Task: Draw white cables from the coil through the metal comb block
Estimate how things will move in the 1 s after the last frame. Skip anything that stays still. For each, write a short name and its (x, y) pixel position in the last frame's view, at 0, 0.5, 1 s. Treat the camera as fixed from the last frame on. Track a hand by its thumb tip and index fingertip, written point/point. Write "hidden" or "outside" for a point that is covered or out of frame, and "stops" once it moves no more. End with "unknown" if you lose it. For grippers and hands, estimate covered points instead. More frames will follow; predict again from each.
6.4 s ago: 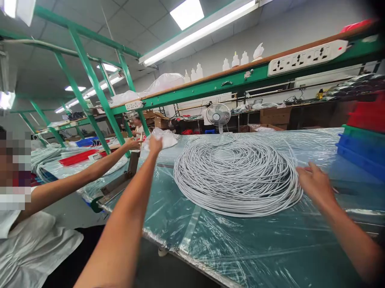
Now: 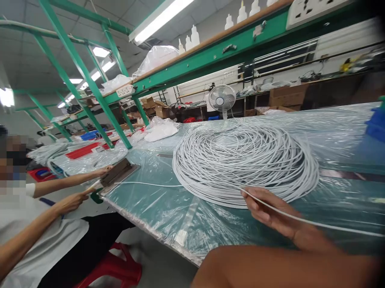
white cable: (265, 204) (204, 204) (227, 204)
right hand: (246, 191)/(244, 198) outside/(372, 159) (301, 154)/(324, 139)

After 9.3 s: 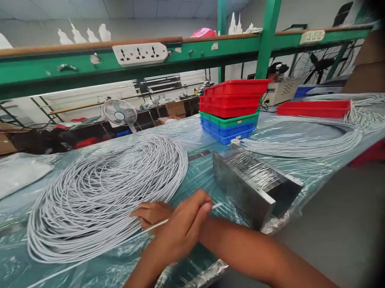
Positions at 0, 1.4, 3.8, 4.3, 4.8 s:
white cable: (141, 233) (149, 220) (131, 237) stops
left hand: (209, 204)/(213, 212) (218, 175)/(219, 176) unknown
right hand: (144, 215)/(130, 217) (142, 224)/(130, 220) (121, 235)/(130, 248) unknown

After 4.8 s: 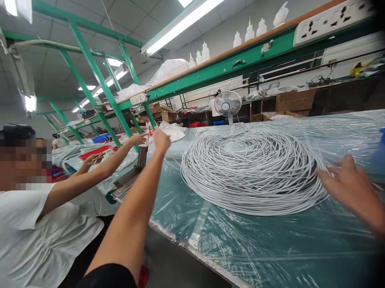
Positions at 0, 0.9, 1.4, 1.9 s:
white cable: hidden (161, 175) (228, 229) (335, 218)
left hand: (169, 135)/(160, 128) (189, 208)/(203, 189) (294, 260)/(314, 255) outside
right hand: (312, 162)/(334, 148) (271, 196)/(263, 179) (263, 204)/(251, 194) unknown

